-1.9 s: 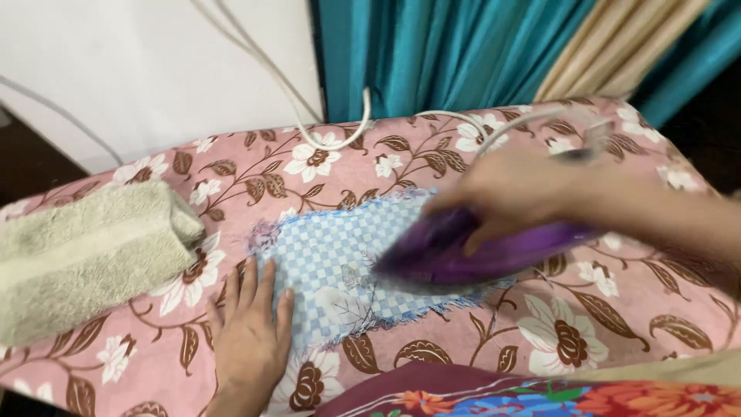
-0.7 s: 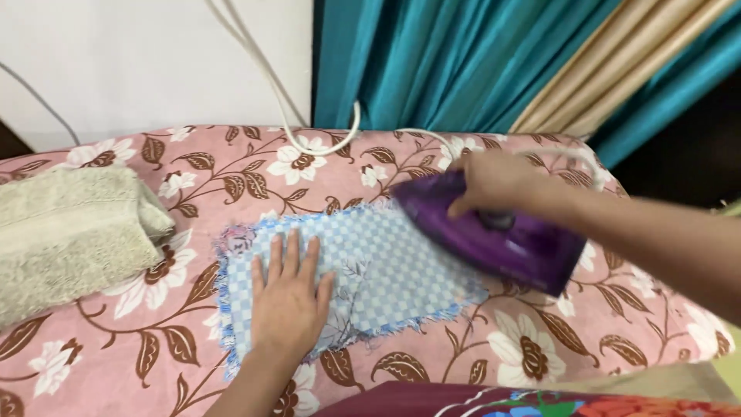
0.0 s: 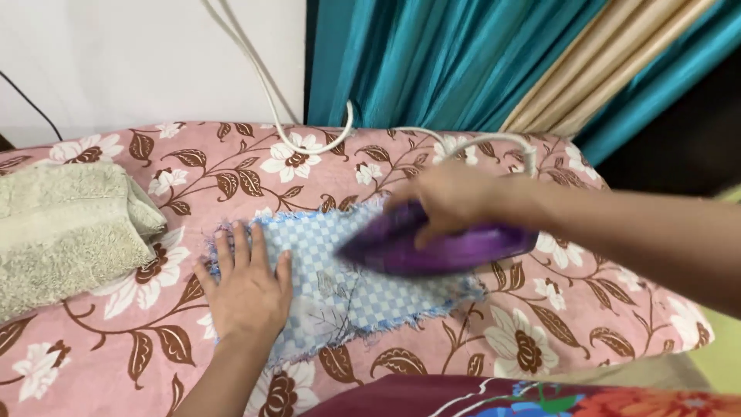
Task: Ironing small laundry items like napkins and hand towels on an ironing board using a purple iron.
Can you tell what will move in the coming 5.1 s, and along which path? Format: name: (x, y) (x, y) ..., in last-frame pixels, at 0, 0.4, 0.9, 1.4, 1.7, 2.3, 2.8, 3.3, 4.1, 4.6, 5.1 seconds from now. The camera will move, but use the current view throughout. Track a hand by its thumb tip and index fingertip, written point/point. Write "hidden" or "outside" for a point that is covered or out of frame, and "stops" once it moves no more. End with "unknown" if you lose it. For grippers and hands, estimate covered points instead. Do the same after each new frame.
purple iron: (440, 243) (400, 240) (334, 260) (333, 340) (486, 224) (486, 215) (390, 213) (307, 215) (449, 216) (426, 205) (311, 214)
blue checkered napkin: (342, 278) (338, 293) (338, 293) (338, 293) (359, 265) (356, 268) (343, 277) (276, 273) stops
left hand: (286, 252)/(252, 220) (227, 285)/(200, 247) (134, 285)/(120, 261) (187, 254)/(169, 222) (333, 265)/(310, 225) (333, 261)/(308, 220) (263, 276)/(232, 240) (167, 307)/(140, 279) (128, 307)/(94, 285) (138, 304)/(106, 282) (145, 301)/(119, 278)
right hand: (422, 241)/(385, 203) (378, 240)/(350, 203) (297, 268)/(275, 234) (298, 324)/(296, 287) (445, 210)/(445, 174) (451, 203)/(443, 162) (367, 217)/(343, 182) (279, 225)/(253, 194) (406, 209)/(401, 172) (393, 205)/(376, 165) (279, 220)/(265, 183)

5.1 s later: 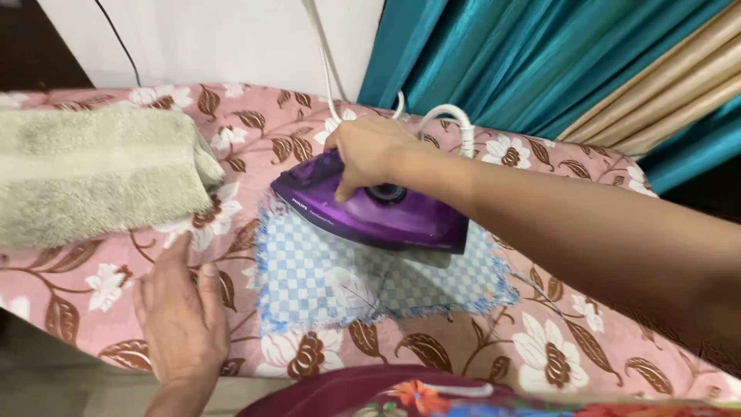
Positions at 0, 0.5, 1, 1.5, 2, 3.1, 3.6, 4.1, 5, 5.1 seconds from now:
purple iron: (376, 206) (337, 274) (546, 229) (549, 222) (554, 200) (569, 208) (436, 233) (371, 232) (330, 231) (351, 271)
blue checkered napkin: (376, 272) (376, 272) (439, 247) (461, 260) (432, 281) (420, 274) (365, 273) (253, 260) stops
left hand: (209, 263)/(182, 235) (207, 270)/(175, 236) (351, 249)/(334, 207) (367, 252)/(342, 209) (487, 259)/(478, 256) (313, 246)/(282, 255) (282, 244)/(272, 232) (235, 248)/(231, 233) (186, 234)/(198, 222) (186, 231)/(196, 216)
right hand: (347, 206)/(335, 167) (308, 280)/(301, 240) (510, 218)/(504, 179) (522, 217)/(508, 179) (526, 178)/(531, 149) (537, 193)/(525, 143) (407, 225)/(396, 188) (341, 216)/(347, 180) (302, 218)/(307, 177) (335, 267)/(325, 225)

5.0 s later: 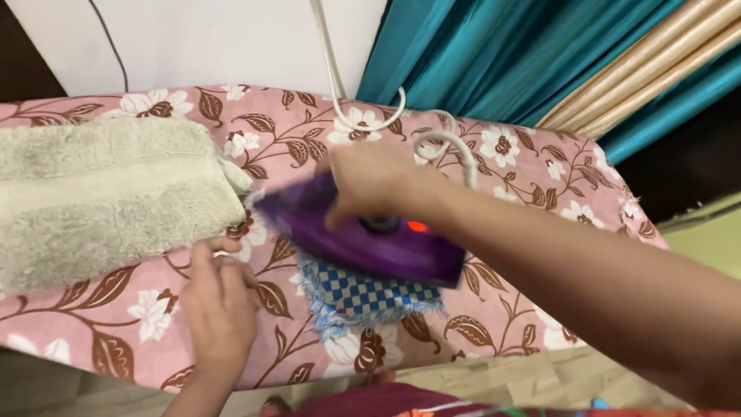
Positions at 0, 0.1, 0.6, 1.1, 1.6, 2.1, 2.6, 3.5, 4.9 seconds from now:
purple iron: (365, 234) (394, 268) (592, 250) (603, 251) (421, 235) (422, 259) (380, 246) (620, 194) (458, 241)
blue checkered napkin: (368, 292) (368, 292) (447, 262) (419, 266) (384, 263) (384, 263) (384, 263) (451, 239) (373, 245)
left hand: (226, 257)/(234, 243) (225, 254)/(231, 237) (447, 251)/(409, 240) (346, 257)/(338, 267) (280, 298)/(263, 295) (244, 273)/(244, 259) (202, 271)/(201, 261) (462, 277)/(450, 250) (280, 251)/(270, 213)
right hand: (339, 226)/(333, 186) (379, 267)/(360, 228) (557, 230)/(549, 192) (566, 229)/(557, 185) (417, 231)/(388, 188) (409, 260)/(386, 229) (363, 239)/(351, 208) (616, 176)/(608, 122) (426, 237)/(409, 195)

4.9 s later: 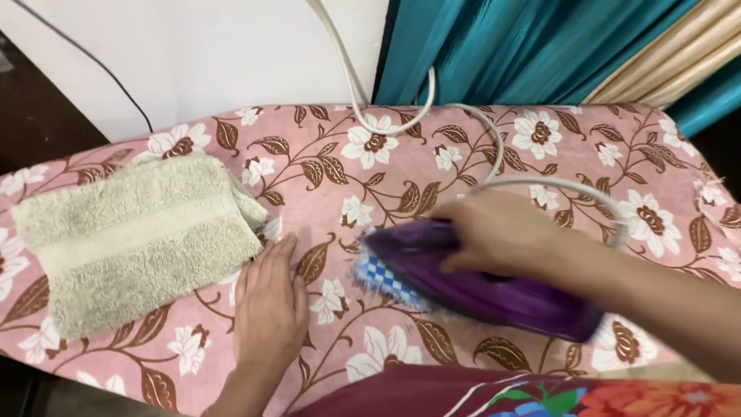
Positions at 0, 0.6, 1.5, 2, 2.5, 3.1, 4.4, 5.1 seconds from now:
purple iron: (484, 280) (685, 265) (548, 310) (522, 217) (517, 292) (490, 314) (438, 260) (491, 223)
blue checkered napkin: (391, 278) (510, 280) (488, 244) (493, 294) (423, 289) (423, 289) hidden hidden
pale green hand towel: (139, 241) (139, 241) (139, 241) (139, 241) (139, 241) (139, 241) (139, 241) (246, 223)
left hand: (299, 278)/(290, 239) (489, 262)/(477, 255) (337, 249)/(346, 236) (480, 284)/(457, 265) (370, 297)/(372, 282) (309, 304)/(305, 281) outside outside
right hand: (447, 274)/(432, 223) (680, 241)/(699, 186) (524, 309)/(498, 255) (529, 184)/(542, 134) (514, 292)/(484, 228) (468, 315)/(432, 259) (295, 303)/(325, 255) (175, 85)/(153, 0)

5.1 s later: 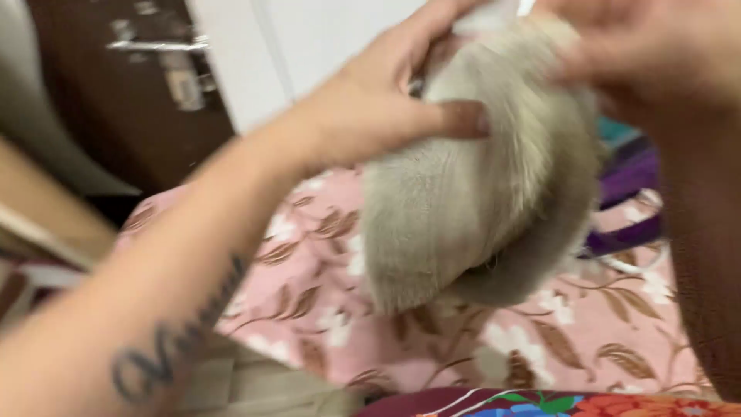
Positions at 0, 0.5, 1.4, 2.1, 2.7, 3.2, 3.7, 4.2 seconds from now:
purple iron: (628, 203) (628, 203) outside outside stops
pale green hand towel: (480, 174) (445, 127) (395, 263) (366, 232) (440, 240) (441, 254) (443, 222) (477, 204)
left hand: (479, 127)/(498, 9) (341, 102)/(326, 71) (396, 191)/(380, 183) (358, 131)/(342, 121) (265, 248)/(205, 236) (256, 170)/(240, 166) (336, 184)/(305, 154) (457, 162)/(460, 143)
right hand: (529, 63)/(500, 20) (604, 128)/(592, 101) outside (581, 215)/(558, 248) (665, 335)/(664, 368) (566, 168)/(573, 175) (532, 181)/(548, 152) outside

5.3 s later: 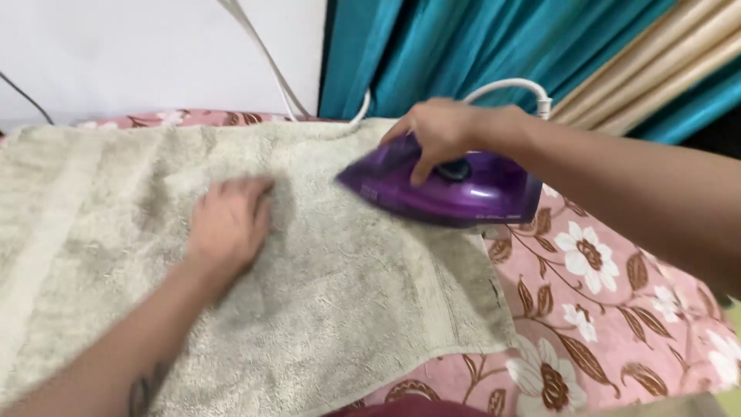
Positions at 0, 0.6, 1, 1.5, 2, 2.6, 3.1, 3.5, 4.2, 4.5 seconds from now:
purple iron: (446, 185) (389, 268) (336, 203) (263, 264) (234, 182) (435, 267) (351, 235) (189, 215) (57, 263) (303, 361)
pale green hand towel: (237, 261) (251, 216) (251, 216) (193, 282) (170, 301) (182, 288) (197, 299) (187, 310) (163, 345) (152, 294)
left hand: (270, 197)/(272, 178) (287, 80)/(291, 68) (286, 32)/(292, 17) (52, 319)/(18, 299) (60, 322)/(17, 296) outside outside outside outside (119, 247)/(118, 218)
right hand: (417, 187)/(383, 150) (382, 289)/(324, 281) (315, 208)/(284, 174) (259, 269)/(198, 258) (198, 171)/(210, 146) (409, 274)/(388, 222) (324, 228)/(309, 182) (156, 210)/(149, 166) (35, 269)/(2, 236) (283, 361)/(262, 288)

